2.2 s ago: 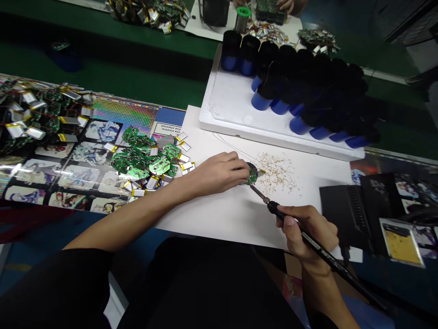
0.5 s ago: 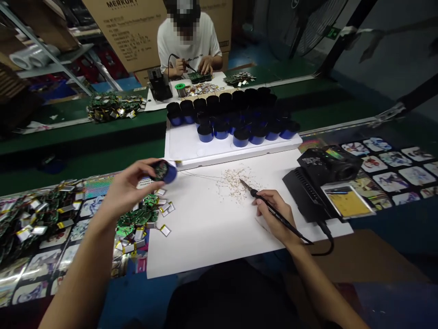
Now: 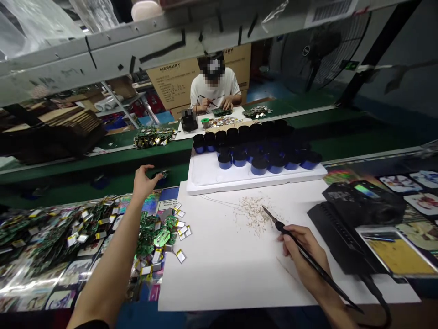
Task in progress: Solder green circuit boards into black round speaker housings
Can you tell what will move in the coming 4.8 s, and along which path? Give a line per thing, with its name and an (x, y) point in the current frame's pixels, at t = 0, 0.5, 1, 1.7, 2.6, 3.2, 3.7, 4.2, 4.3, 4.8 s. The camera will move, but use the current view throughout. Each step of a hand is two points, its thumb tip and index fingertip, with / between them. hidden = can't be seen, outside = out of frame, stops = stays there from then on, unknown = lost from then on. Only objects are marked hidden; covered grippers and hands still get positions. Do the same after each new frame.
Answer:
black soldering iron: (305, 253) (305, 254) (293, 237) (294, 238) (264, 231) (264, 227) (267, 224) (263, 228) (266, 229) (259, 223)
round black and blue speaker housing: (162, 177) (140, 186) stops
green circuit board with battery: (164, 175) (151, 184) stops
round black and blue speaker housing: (225, 159) (224, 160) (226, 233) (226, 233) (226, 233) (227, 235) (226, 234) (226, 235) (228, 233) (230, 225)
green circuit board with battery: hidden hidden hidden (166, 206) (234, 224) (240, 225) (230, 226) (240, 224) (244, 222) (238, 225)
left hand: (165, 172)/(157, 169) (227, 168)/(221, 166) (210, 246)/(211, 236) (167, 202)/(164, 203) (229, 235)/(232, 231) (230, 226)/(228, 219) (228, 227)/(226, 232) (228, 229)/(228, 219) (225, 243)/(228, 211) (226, 219)/(228, 216)
right hand: (283, 235)/(284, 229) (282, 237)/(288, 229) (277, 238)/(288, 230) (277, 238)/(287, 231) (242, 246)/(246, 226) (237, 238)/(251, 218) (247, 229)/(249, 221) (238, 240)/(247, 223) (242, 235)/(251, 221) (238, 237)/(243, 223)

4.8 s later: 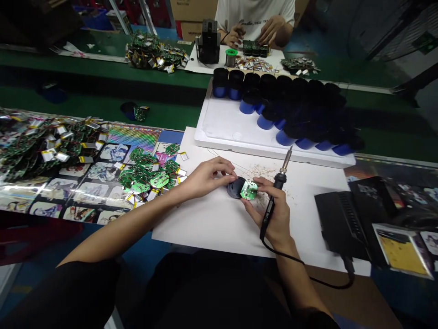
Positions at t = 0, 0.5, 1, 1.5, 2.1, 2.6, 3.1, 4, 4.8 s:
black soldering iron: (274, 194) (259, 195) (270, 194) (267, 194) (286, 205) (308, 205) (309, 201) (294, 198) (292, 197)
green circuit board with battery: (249, 190) (238, 191) stops
left hand: (239, 181)/(238, 178) (243, 189)/(235, 187) (242, 192)/(235, 190) (241, 192)/(238, 191) (234, 190)/(234, 192) (231, 190)/(232, 194) stops
right hand: (243, 201)/(257, 189) (238, 200)/(244, 190) (244, 191)/(254, 186) (242, 192)/(251, 188) (269, 197)/(269, 190) (294, 194)/(295, 187) (296, 194)/(294, 191) (276, 194)/(278, 191) (275, 192)/(279, 190)

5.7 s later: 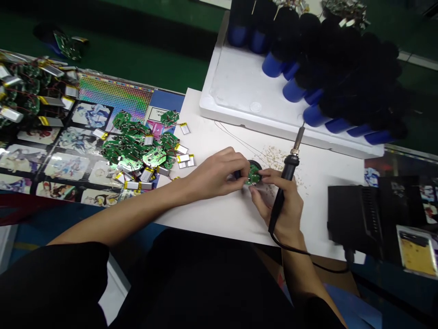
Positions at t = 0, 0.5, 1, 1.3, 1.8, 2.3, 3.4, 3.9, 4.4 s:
black soldering iron: (284, 183) (287, 182) (316, 202) (342, 233) (329, 252) (326, 244) (333, 240) (346, 228) (321, 216)
right hand: (250, 190)/(263, 180) (254, 189)/(266, 178) (299, 196)/(294, 182) (335, 219)/(331, 211) (297, 220)/(296, 215) (302, 214)/(297, 213) (312, 208)/(303, 213) (347, 211)/(337, 215) (305, 197)/(312, 197)

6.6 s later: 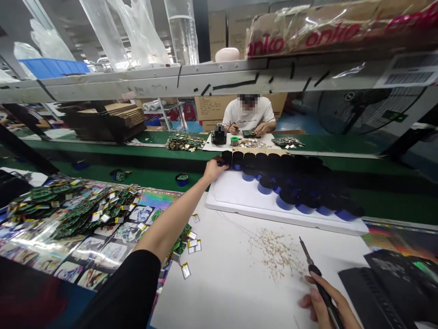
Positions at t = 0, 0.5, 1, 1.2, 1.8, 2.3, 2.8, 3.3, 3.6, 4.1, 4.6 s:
black soldering iron: hidden hidden (329, 309) (327, 312) (286, 274) (281, 260) (280, 265) (276, 277) (259, 282) (265, 272) (262, 274)
round black and blue speaker housing: (222, 164) (234, 269) (234, 269) (234, 269) (234, 269) (234, 269) (234, 269) (236, 267) stops
green circuit board with battery: hidden (185, 213) (186, 212) (187, 209) (243, 249) (247, 245) (248, 249) (246, 269) (234, 273) (231, 269) (231, 268)
left hand: (230, 167)/(226, 165) (230, 296)/(233, 278) (188, 216)/(188, 208) (192, 210)/(191, 205) (246, 244)/(242, 240) (250, 251)/(234, 242) (252, 257)/(238, 250) (236, 285)/(241, 264) (232, 268)/(234, 266) (238, 268)/(237, 267) (236, 265)/(237, 265)

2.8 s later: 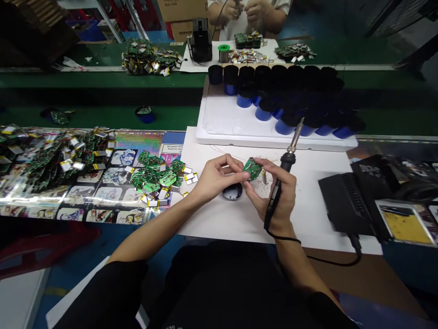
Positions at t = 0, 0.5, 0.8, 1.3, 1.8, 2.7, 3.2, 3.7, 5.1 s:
black soldering iron: (281, 178) (271, 189) (255, 195) (262, 187) (259, 189) (261, 189) (259, 186) (258, 185) (300, 206)
green circuit board with battery: (252, 168) (246, 187) (234, 192) stops
left hand: (252, 177)/(236, 174) (234, 200)/(238, 185) (231, 189)/(231, 188) (236, 188)/(234, 188) (234, 186)/(234, 186) (235, 189)/(237, 192) (236, 190)/(234, 188) (234, 187)/(232, 189) (230, 191)/(231, 194)
right hand: (244, 184)/(265, 168) (245, 200)/(255, 184) (237, 201)/(238, 191) (241, 189)/(246, 183) (238, 189)/(243, 183) (240, 192)/(242, 184) (239, 189)/(242, 183) (238, 189)/(242, 184) (274, 202)/(273, 195)

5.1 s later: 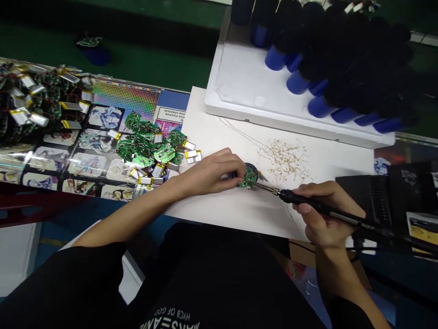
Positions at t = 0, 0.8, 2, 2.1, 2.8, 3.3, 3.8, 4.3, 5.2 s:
black soldering iron: (332, 212) (325, 209) (343, 213) (345, 213) (278, 189) (274, 190) (272, 188) (280, 192) hidden
left hand: (241, 178)/(242, 182) (242, 179)/(242, 182) (242, 178)/(242, 182) (242, 178)/(243, 182) (244, 180)/(243, 182) (248, 185)/(247, 183) (248, 185)/(248, 183) (246, 184)/(247, 182) (246, 179)/(247, 180)

